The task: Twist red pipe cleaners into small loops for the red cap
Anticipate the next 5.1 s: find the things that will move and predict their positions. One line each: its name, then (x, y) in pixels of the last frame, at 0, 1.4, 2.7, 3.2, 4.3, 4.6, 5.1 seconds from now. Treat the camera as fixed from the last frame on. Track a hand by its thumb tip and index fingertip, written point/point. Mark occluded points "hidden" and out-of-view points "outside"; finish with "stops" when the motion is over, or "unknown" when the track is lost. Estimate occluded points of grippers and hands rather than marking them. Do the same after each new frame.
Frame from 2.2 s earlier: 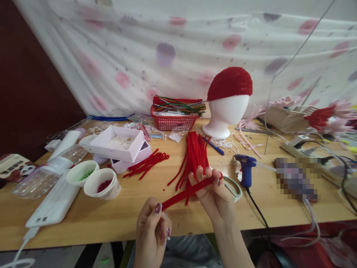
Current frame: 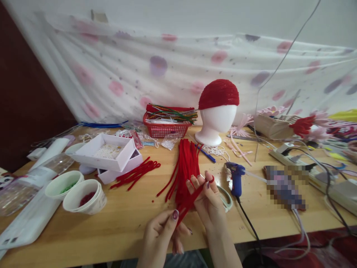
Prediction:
folded red pipe cleaner: (192, 199) (190, 197) (183, 203) (187, 203) (178, 222) (180, 209) (187, 212)
left hand: (180, 210)/(183, 226) (172, 219)/(147, 231) (193, 195)/(194, 196) (199, 197)/(189, 195) (182, 193)/(180, 201) (181, 199)/(179, 207) (197, 209)/(191, 209)
right hand: (206, 182)/(207, 174) (201, 188)/(206, 171) (188, 193)/(190, 178) (201, 192)/(191, 180) (175, 214)/(180, 183) (179, 219)/(188, 191) (186, 202)/(186, 192)

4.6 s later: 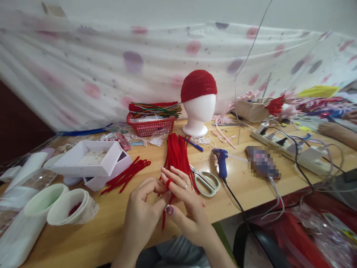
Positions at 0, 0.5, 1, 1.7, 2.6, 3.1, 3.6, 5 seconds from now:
folded red pipe cleaner: (166, 199) (173, 201) (162, 200) (168, 204) (171, 203) (158, 213) (161, 215) (158, 210)
left hand: (169, 190)/(167, 198) (184, 196)/(179, 197) (170, 193)/(167, 185) (166, 196)/(160, 194) (179, 206)/(174, 196) (167, 198)/(150, 200) (153, 213)/(150, 214) (155, 207)/(160, 197)
right hand: (166, 208)/(168, 181) (171, 191)/(169, 183) (168, 199)/(162, 174) (178, 203)/(162, 181) (207, 184)/(172, 190) (206, 195)/(164, 178) (207, 180)/(164, 174) (190, 185)/(160, 175)

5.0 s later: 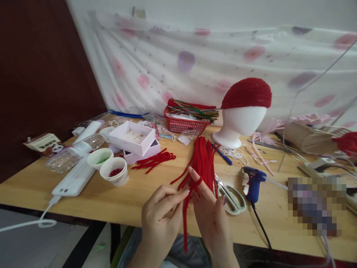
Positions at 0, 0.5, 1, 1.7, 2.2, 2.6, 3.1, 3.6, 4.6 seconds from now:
folded red pipe cleaner: (186, 203) (188, 204) (184, 207) (184, 219) (186, 209) (176, 206) (177, 206) (179, 206) (172, 194)
left hand: (182, 199)/(191, 192) (195, 193)/(195, 191) (177, 200)/(189, 192) (187, 200)/(194, 213) (178, 216)/(193, 202) (179, 204)/(179, 201) (176, 207)/(188, 227) (185, 203)/(196, 206) (172, 192)/(171, 200)
right hand: (224, 192)/(192, 171) (233, 194)/(196, 177) (252, 209)/(196, 176) unknown

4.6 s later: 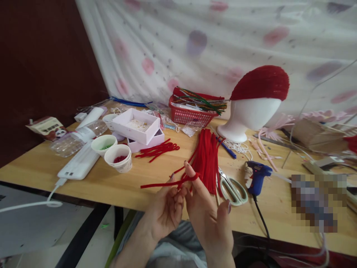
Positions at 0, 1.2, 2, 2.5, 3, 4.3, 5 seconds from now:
folded red pipe cleaner: (177, 183) (193, 190) (193, 201) (188, 182) (193, 185) (202, 187) (197, 178)
left hand: (175, 182)/(176, 189) (202, 193)/(196, 189) (193, 187)/(199, 197) (188, 184)/(184, 191) (190, 181)/(204, 192) (189, 178)/(192, 186) (196, 185)/(194, 187)
right hand: (230, 197)/(192, 171) (256, 206)/(210, 168) (254, 196)/(202, 170) (235, 200)/(199, 164) (234, 192)/(202, 162) (260, 195)/(221, 164) (224, 185)/(208, 163)

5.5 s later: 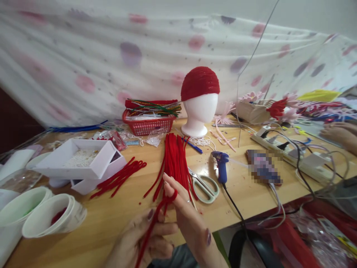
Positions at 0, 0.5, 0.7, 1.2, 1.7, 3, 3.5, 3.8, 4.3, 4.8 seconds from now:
folded red pipe cleaner: (159, 208) (165, 205) (161, 196) (171, 207) (167, 209) (187, 211) (184, 199) (190, 213) (185, 207) (185, 196)
right hand: (178, 205)/(164, 185) (189, 227)/(173, 184) (169, 206)/(166, 180) (170, 204)/(172, 181) (168, 202)/(168, 180) (226, 183)/(186, 185) (200, 188)/(187, 171) (190, 192)/(188, 177) (185, 199)/(192, 172) (180, 197)/(192, 169)

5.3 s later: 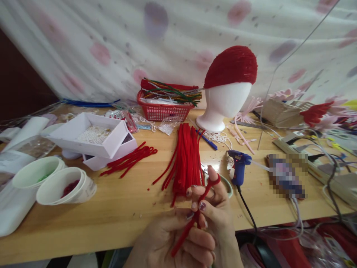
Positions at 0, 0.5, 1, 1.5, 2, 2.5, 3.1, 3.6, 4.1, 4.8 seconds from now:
folded red pipe cleaner: (199, 206) (205, 197) (196, 199) (195, 194) (202, 212) (192, 194) (198, 206) (200, 204) (201, 196) (198, 203)
left hand: (191, 213)/(204, 225) (195, 208)/(186, 223) (194, 199)/(201, 213) (192, 209)/(184, 223) (195, 216)/(211, 237) (189, 208)/(184, 223) (201, 215)/(193, 226) (188, 202)/(201, 224) (200, 215)/(192, 227) (193, 215)/(188, 229)
right hand: (200, 202)/(210, 167) (196, 198)/(214, 172) (199, 190)/(216, 165) (195, 190)/(209, 165) (205, 196)/(214, 165) (195, 188)/(210, 164) (199, 189)/(211, 163) (204, 186)/(218, 163) (199, 190)/(214, 166) (201, 189)/(217, 164)

